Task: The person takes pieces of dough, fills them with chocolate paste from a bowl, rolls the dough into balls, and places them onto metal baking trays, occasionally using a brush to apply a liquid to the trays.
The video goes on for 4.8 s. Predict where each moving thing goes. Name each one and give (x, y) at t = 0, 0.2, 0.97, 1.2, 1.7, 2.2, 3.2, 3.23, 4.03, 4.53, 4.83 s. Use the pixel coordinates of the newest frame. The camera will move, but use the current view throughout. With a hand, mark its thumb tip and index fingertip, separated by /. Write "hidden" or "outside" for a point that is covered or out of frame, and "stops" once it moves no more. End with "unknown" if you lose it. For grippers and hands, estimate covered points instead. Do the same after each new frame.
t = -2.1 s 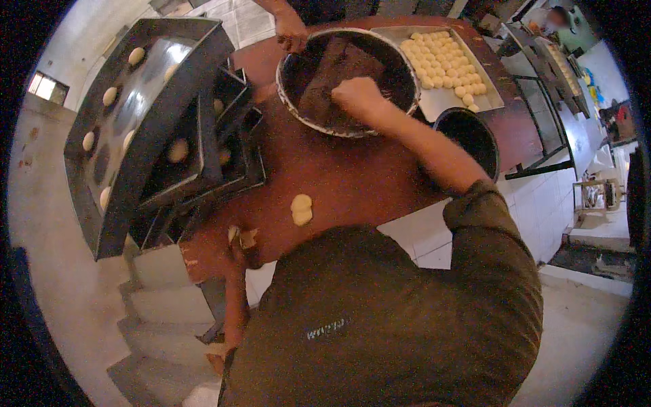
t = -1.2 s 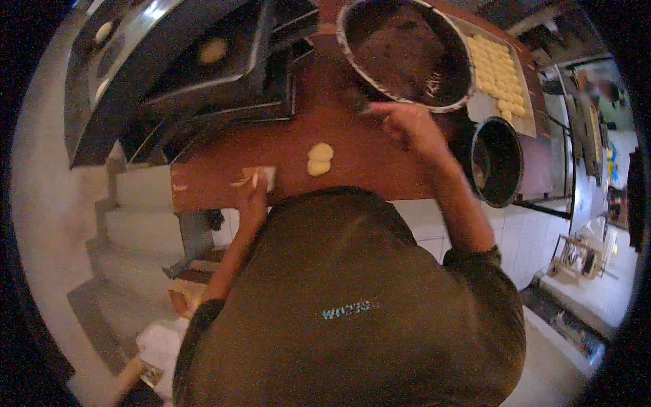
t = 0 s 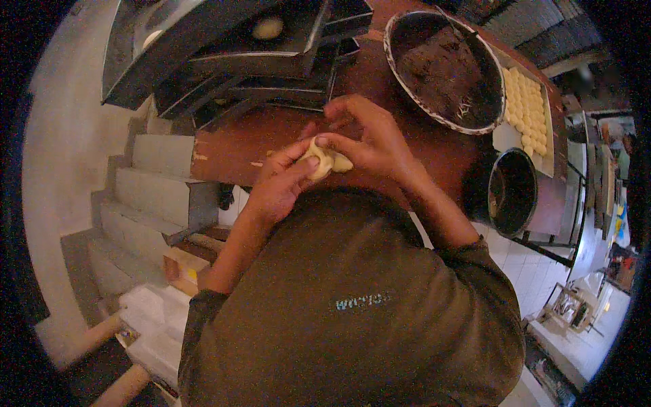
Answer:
pale dough piece: (319, 160) (321, 150) (338, 136) (343, 151) (338, 126) (352, 142) (412, 149) (410, 145) (273, 47) (145, 3) (145, 3)
pale dough piece: (342, 163) (342, 163) (342, 163) (342, 163) (342, 163) (342, 163) (342, 163) (342, 163) (342, 147) (342, 143) (400, 121)
left hand: (312, 158)/(322, 141) (317, 154)/(319, 141) (326, 125)/(339, 116) (329, 146)/(344, 124) (341, 135)/(334, 113) (368, 149)/(363, 129) (240, 145)/(228, 131) (240, 145)/(229, 132) (248, 134)/(233, 122) (286, 157)/(282, 146) (338, 169)/(340, 155)
right hand: (326, 148)/(324, 124) (326, 166)/(321, 139) (346, 157)/(342, 134) (350, 144)/(351, 127) (350, 142)/(349, 128) (354, 162)/(360, 145) (406, 149)/(412, 140) (404, 148)/(411, 139) (156, 6)/outside (348, 133)/(354, 124) (416, 118)/(424, 121)

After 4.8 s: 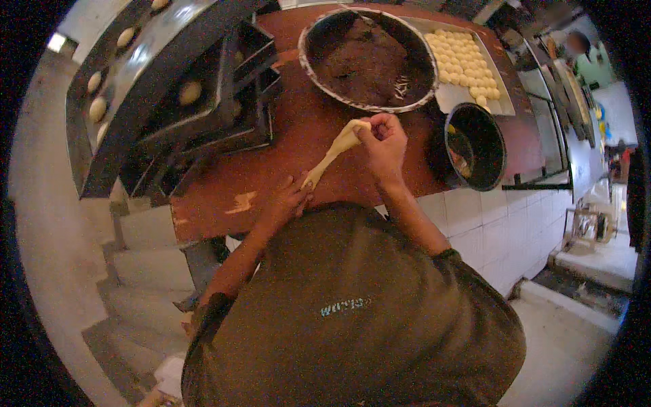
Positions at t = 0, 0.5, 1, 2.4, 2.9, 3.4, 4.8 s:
pale dough piece: (312, 179) (264, 181) (262, 182) (270, 156) (242, 163) (279, 190) (288, 164)
pale dough piece: (349, 134) (310, 180) stops
metal filling utensil: hidden hidden (336, 67) (282, 151) hidden hidden hidden
left hand: (312, 197)/(309, 184) (266, 181)/(261, 171) (272, 185)/(256, 169) (235, 153)/(260, 144) (217, 165)/(231, 147) (273, 189)/(274, 167) (292, 168)/(289, 153)
right hand: (357, 127)/(364, 127) (359, 76)/(362, 75) (357, 69)/(351, 62) (315, 171)/(296, 155) (333, 79)/(335, 65) (283, 175)/(281, 167) (303, 176)/(295, 158)

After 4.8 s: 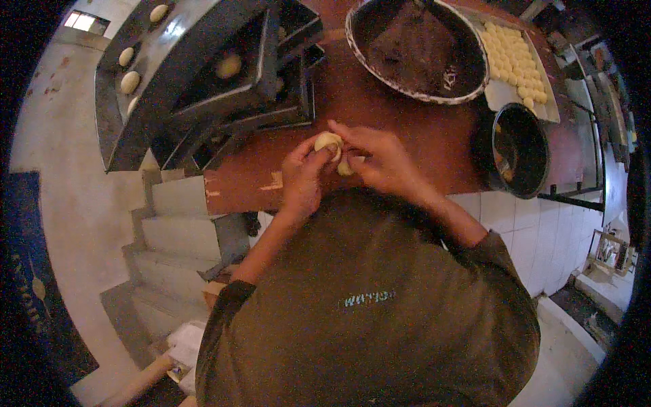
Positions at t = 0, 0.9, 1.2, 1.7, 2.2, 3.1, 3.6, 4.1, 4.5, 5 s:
pale dough piece: (328, 146) (398, 152) (412, 154) (419, 155) (146, 2) (156, 42) stops
pale dough piece: (345, 167) (352, 163) (286, 160) (269, 169) (274, 169) (257, 170) (243, 188) (336, 173) (302, 178) (284, 191)
left hand: (332, 150)/(330, 134) (351, 176)/(348, 152) (292, 169)/(289, 156) (278, 174)/(262, 162) (284, 175)/(272, 164) (274, 169)/(245, 165) (245, 186)/(232, 184) (338, 174)/(338, 147) (313, 177)/(307, 158) (293, 187)/(289, 170)
right hand: (344, 160)/(336, 141) (407, 133)/(414, 132) (404, 153)/(406, 147) (417, 163)/(421, 149) (142, 26)/(148, 2) outside outside (417, 72)/(415, 62) (403, 76)/(408, 72) (409, 70)/(407, 65)

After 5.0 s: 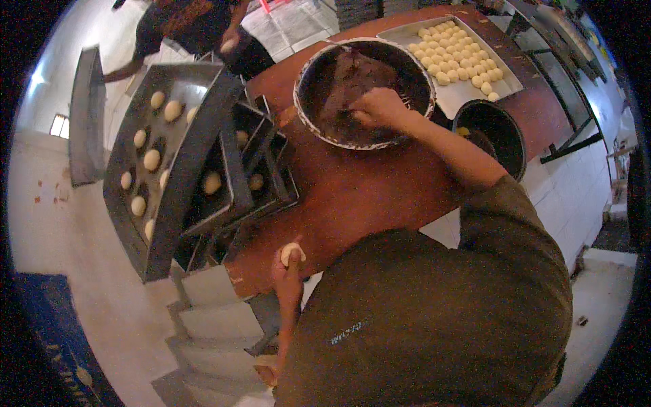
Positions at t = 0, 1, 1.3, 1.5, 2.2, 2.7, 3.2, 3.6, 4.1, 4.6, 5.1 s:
pale dough piece: (292, 254) (289, 227) (289, 224) (304, 231) (313, 220) (316, 212) (315, 211) (316, 226) (347, 208) (372, 193) (382, 195)
metal filling utensil: (348, 110) (333, 138) (327, 151) hidden hidden hidden hidden hidden hidden hidden hidden
orange-handled pastry brush: (474, 161) (474, 161) (474, 161) (474, 161) (474, 161) (474, 161) (474, 161) (474, 161) (474, 161) (474, 161) (467, 148)
left hand: (298, 249)/(290, 236) (259, 231)/(284, 212) (279, 228)/(288, 209) (307, 232)/(305, 213) (310, 216)/(312, 198) (321, 215)/(309, 196) (324, 220)/(305, 194) (336, 221)/(325, 214) (303, 238)/(279, 228) (296, 235)/(275, 227) (288, 232)/(267, 226)
right hand: (357, 116)/(355, 111) (370, 152)/(365, 140) (327, 171)/(317, 163) (319, 228)/(305, 218) (333, 226)/(320, 211) (330, 215)/(326, 203) (333, 213)/(324, 202) (324, 236)/(316, 217) (356, 203)/(361, 193) (368, 200)/(369, 190) (462, 151)/(462, 143)

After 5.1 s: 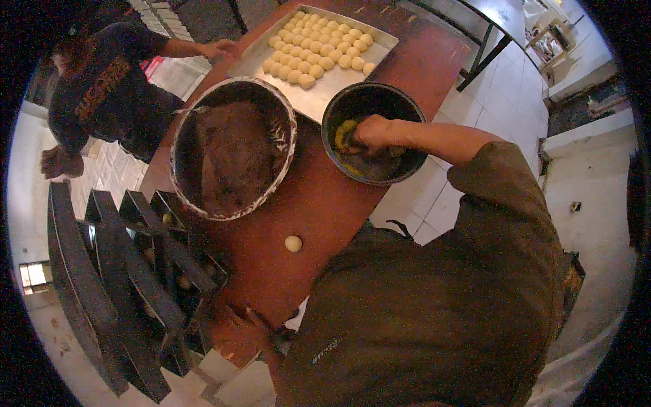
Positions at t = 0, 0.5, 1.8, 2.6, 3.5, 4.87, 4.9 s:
pale dough piece: (293, 243) (293, 243) (293, 243) (293, 243) (293, 243) (86, 353) (83, 346)
orange-handled pastry brush: (372, 146) (349, 134) (81, 294) (84, 313) (169, 37) hidden hidden
left hand: (247, 306)/(228, 309) (250, 313)/(233, 315) (135, 353)/(132, 366) (129, 359)/(129, 372) (149, 384)/(129, 381) (283, 312)/(257, 314) (282, 313)/(256, 315)
right hand: (368, 153)/(366, 142) (370, 152)/(364, 144) (95, 273)/(90, 274) (88, 299)/(89, 301) (156, 44)/(178, 13) (109, 354)/(90, 343) (102, 347)/(87, 336)

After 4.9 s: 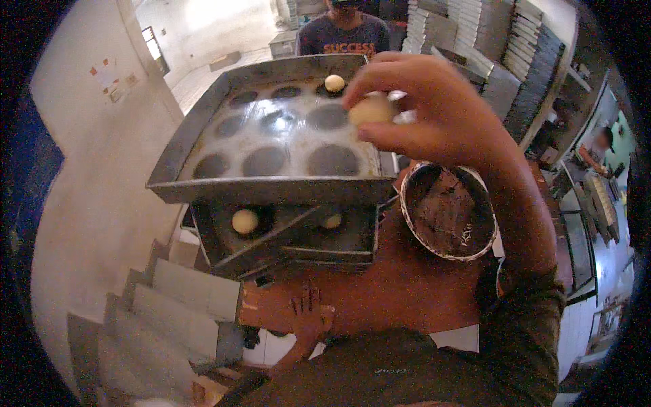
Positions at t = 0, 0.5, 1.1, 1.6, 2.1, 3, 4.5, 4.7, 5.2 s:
pale dough piece: (371, 112) (335, 153) hidden hidden hidden hidden hidden hidden hidden
metal filling utensil: hidden hidden hidden hidden hidden hidden (415, 277) (376, 284) hidden
clump of dough balls: hidden hidden (532, 245) (521, 247) (484, 256) (378, 301) stops
pale dough piece: hidden hidden hidden hidden hidden (342, 300) (320, 309) (366, 284) (343, 289)
left hand: (334, 308)/(316, 287) (332, 312)/(316, 291) (318, 307)/(301, 292) (317, 316)/(301, 299) (336, 318)/(318, 300) (346, 293)/(339, 280) (327, 311)/(323, 301) (339, 281)/(358, 277) (313, 291)/(336, 279)
right hand: (374, 142)/(366, 118) (409, 268)/(408, 247) (532, 236)/(537, 228) (516, 236)/(516, 226) (498, 285)/(489, 261) (447, 253)/(451, 242) (424, 280)/(411, 273) (393, 299)/(386, 281) (442, 222)/(447, 219)

